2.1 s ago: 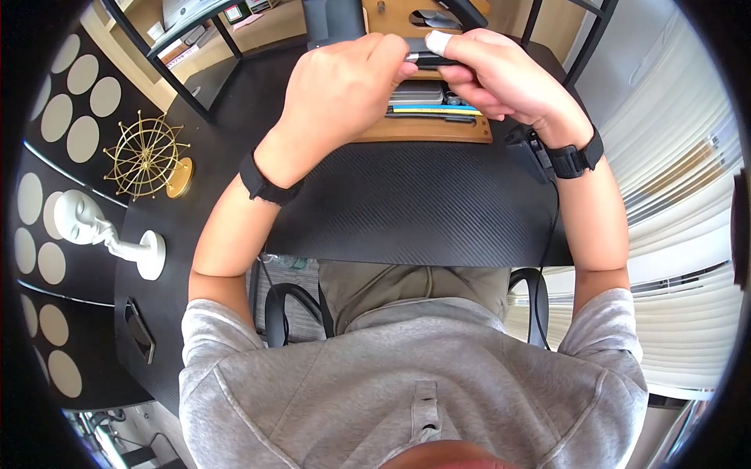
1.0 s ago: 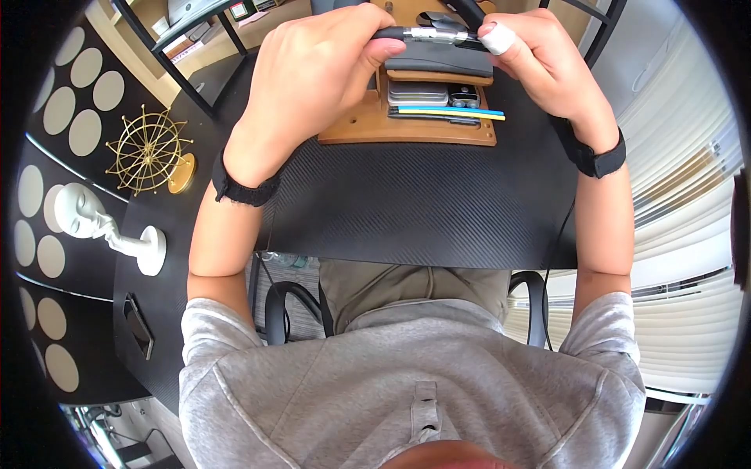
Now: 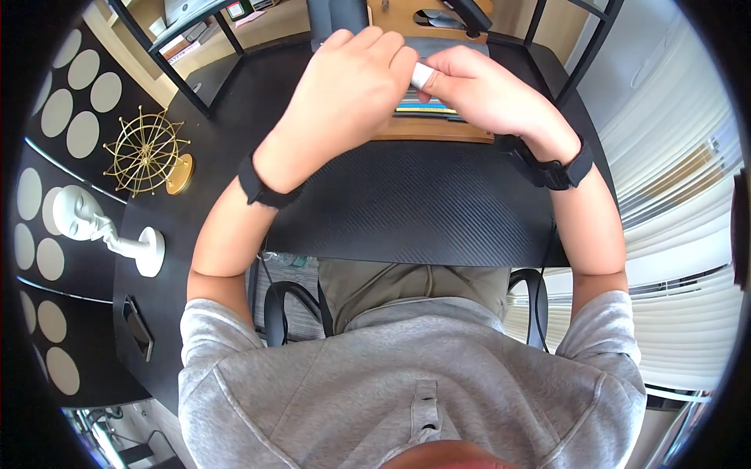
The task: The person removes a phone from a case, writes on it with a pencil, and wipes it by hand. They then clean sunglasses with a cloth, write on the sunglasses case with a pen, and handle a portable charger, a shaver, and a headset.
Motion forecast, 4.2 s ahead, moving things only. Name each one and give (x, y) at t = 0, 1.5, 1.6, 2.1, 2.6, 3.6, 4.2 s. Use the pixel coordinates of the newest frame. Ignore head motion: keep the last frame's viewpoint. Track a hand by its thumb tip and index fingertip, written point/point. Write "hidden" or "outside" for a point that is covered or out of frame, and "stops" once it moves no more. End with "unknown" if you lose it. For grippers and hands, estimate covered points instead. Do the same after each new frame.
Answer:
black and clear click pen: (420, 63) (405, 72) (407, 79) (439, 66) (428, 83) (399, 102) (405, 76)
left hand: (392, 76)/(398, 61) (398, 64)/(372, 68) (401, 67)/(370, 78) (402, 73)/(402, 53) (399, 81)/(379, 90) (396, 92)/(379, 99) (414, 92)/(397, 85)
right hand: (407, 79)/(422, 91) (414, 77)/(420, 95) (420, 86)/(427, 93) (448, 71)/(462, 92) (446, 89)/(452, 86) (408, 111)/(411, 112) (428, 75)/(424, 67)

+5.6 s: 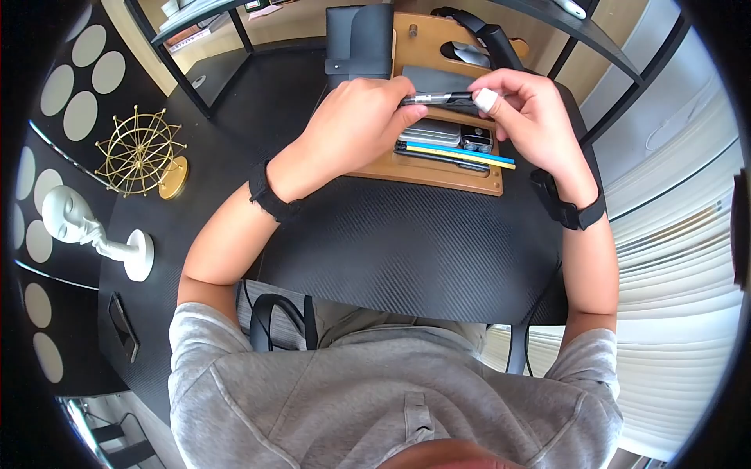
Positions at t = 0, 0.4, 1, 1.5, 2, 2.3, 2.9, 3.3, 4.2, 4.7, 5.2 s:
black and clear click pen: (441, 98) (450, 95) (478, 82) (515, 60) (510, 83) (531, 124) (519, 145) (534, 139) (556, 126) (546, 135) (545, 137)
thin pen ink refill: hidden hidden (415, 91) (419, 88) (441, 111) (442, 107) (467, 119) (476, 109) (503, 97) (491, 111) (490, 114)
black pen grip section: hidden hidden hidden hidden hidden hidden (426, 139) (419, 133) (395, 131) (391, 178) (401, 174)
left hand: (421, 108)/(404, 101) (421, 107)/(403, 101) (417, 101)/(394, 104) (415, 98)/(383, 110) (438, 122)/(418, 151) (437, 130)/(433, 145) (444, 150)/(454, 149) (443, 143)/(448, 141) (403, 140)/(416, 122) (387, 186)/(392, 177) (403, 194)/(409, 182)
right hand: (472, 97)/(469, 93) (474, 90)/(465, 88) (498, 88)/(494, 73) (542, 59)/(533, 41) (534, 71)/(520, 56) (527, 82)/(511, 86) (487, 91)/(498, 102) (509, 78)/(515, 92) (541, 66)/(545, 86) (524, 73)/(536, 102) (521, 74)/(533, 103)

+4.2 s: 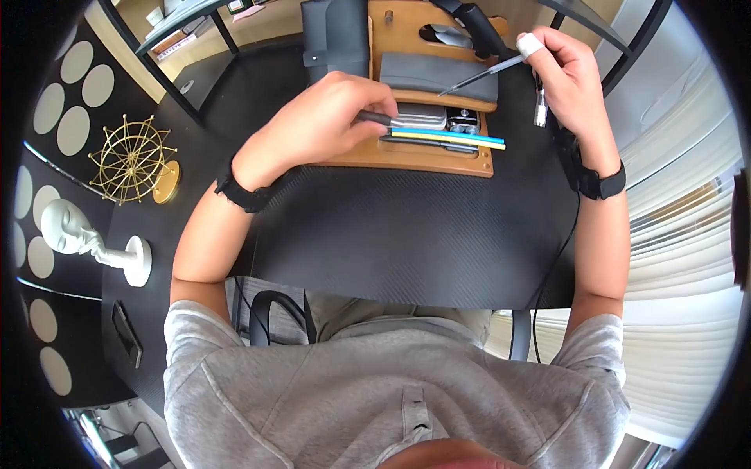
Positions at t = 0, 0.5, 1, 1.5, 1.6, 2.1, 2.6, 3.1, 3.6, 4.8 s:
black and clear click pen: (541, 101) (531, 110) (530, 113) (525, 116) (523, 116) (536, 107) (553, 103) (558, 112) (537, 143) (544, 163)
thin pen ink refill: (483, 75) (472, 90) (471, 93) (469, 96) (467, 97) (486, 70) (501, 62) (505, 75) (487, 110) (426, 148)
black pen grip section: (374, 117) (376, 165) (386, 161) (386, 161) (387, 159) (384, 111) (383, 112) (384, 110) (386, 114) (383, 119)
left hand: (383, 125)/(395, 107) (373, 174)/(378, 165) (389, 181)/(395, 169) (389, 174)/(393, 164) (388, 176)/(391, 165) (389, 130)/(399, 111) (373, 132)/(367, 111) (375, 132)/(370, 108) (387, 137)/(385, 110) (384, 138)/(382, 114)
right hand: (520, 40)/(527, 61) (502, 48)/(518, 77) (499, 50)/(515, 79) (493, 52)/(511, 83) (491, 52)/(510, 83) (528, 33)/(533, 66) (572, 40)/(560, 62) (586, 59)/(571, 71) (566, 91)/(563, 86) (472, 206)/(509, 174)

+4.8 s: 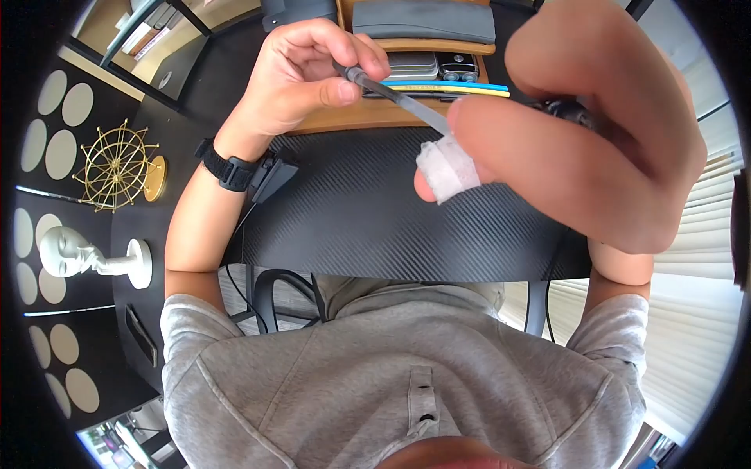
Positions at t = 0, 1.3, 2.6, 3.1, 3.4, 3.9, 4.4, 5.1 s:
black and clear click pen: (568, 113) outside (410, 20) (394, 26) (395, 23) (396, 32) (400, 6) outside
thin pen ink refill: (399, 100) (392, 7) hidden hidden hidden hidden hidden hidden
black pen grip section: (349, 73) (349, 27) hidden hidden hidden hidden hidden hidden
left hand: (353, 95)/(345, 67) (352, 34)/(366, 17) (365, 47)/(374, 28) (358, 44)/(364, 25) (362, 44)/(370, 27) (364, 50)/(368, 29) (332, 14)/(347, 18) (331, 7)/outside
right hand: (466, 175)/(516, 129) outside (431, 19)/outside (430, 32)/(429, 18) (432, 31)/(432, 2) (431, 36)/(425, 9) (429, 18)/outside (436, 12)/outside

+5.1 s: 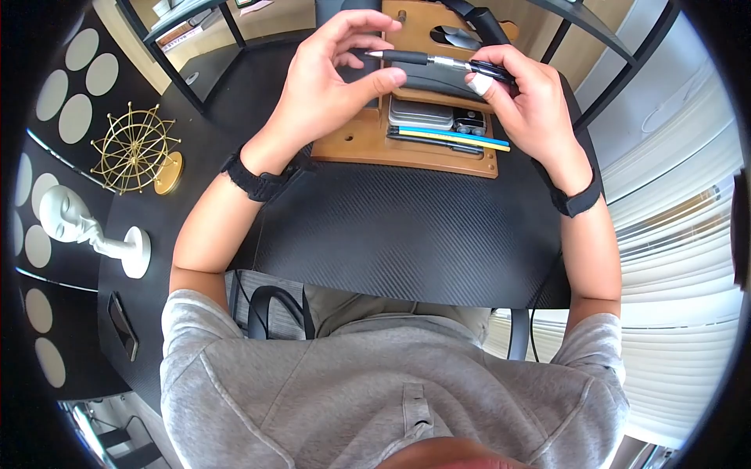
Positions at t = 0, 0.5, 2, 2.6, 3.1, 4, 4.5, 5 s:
black and clear click pen: (444, 62) (445, 65) (466, 65) (473, 77) (479, 82) (490, 99) (596, 88) (616, 93)
left hand: (393, 60)/(394, 32) (394, 62)/(395, 56) (402, 86)/(400, 70) (409, 99)/(406, 91) (408, 98)/(405, 91) (428, 130)/(420, 121) (411, 145)/(375, 139) (394, 144)/(365, 135)
right hand: (468, 79)/(473, 62) (468, 81)/(470, 65) (582, 55)/(522, 61) (593, 57)/(527, 64) (596, 70)/(524, 77) (619, 59)/(508, 89) (653, 63)/(624, 76) (681, 82)/(654, 84)

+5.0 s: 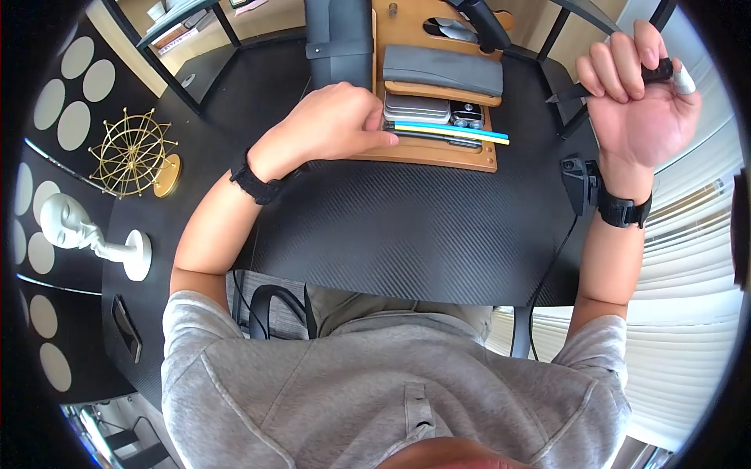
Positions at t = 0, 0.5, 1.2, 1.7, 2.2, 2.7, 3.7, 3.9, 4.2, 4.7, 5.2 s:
black and clear click pen: (616, 80) (614, 79) (598, 69) (562, 67) (466, 114) (431, 144) stops
left hand: (388, 140)/(358, 131) (379, 115)/(347, 112) (377, 115)/(348, 111) (377, 119)/(348, 111) (374, 119)/(348, 111) (373, 119)/(346, 112) (372, 110)/(341, 106) (356, 84)/(322, 90) (343, 86)/(306, 94) stops
right hand: (684, 68)/(656, 71) (675, 67)/(642, 71) (631, 56)/(587, 65) (561, 45)/(534, 57) (477, 121)/(459, 104) (453, 138)/(441, 121) (454, 112)/(461, 106) (487, 71)/(498, 72) (500, 58)/(513, 51) (481, 45)/(499, 29) (496, 36)/(510, 24)

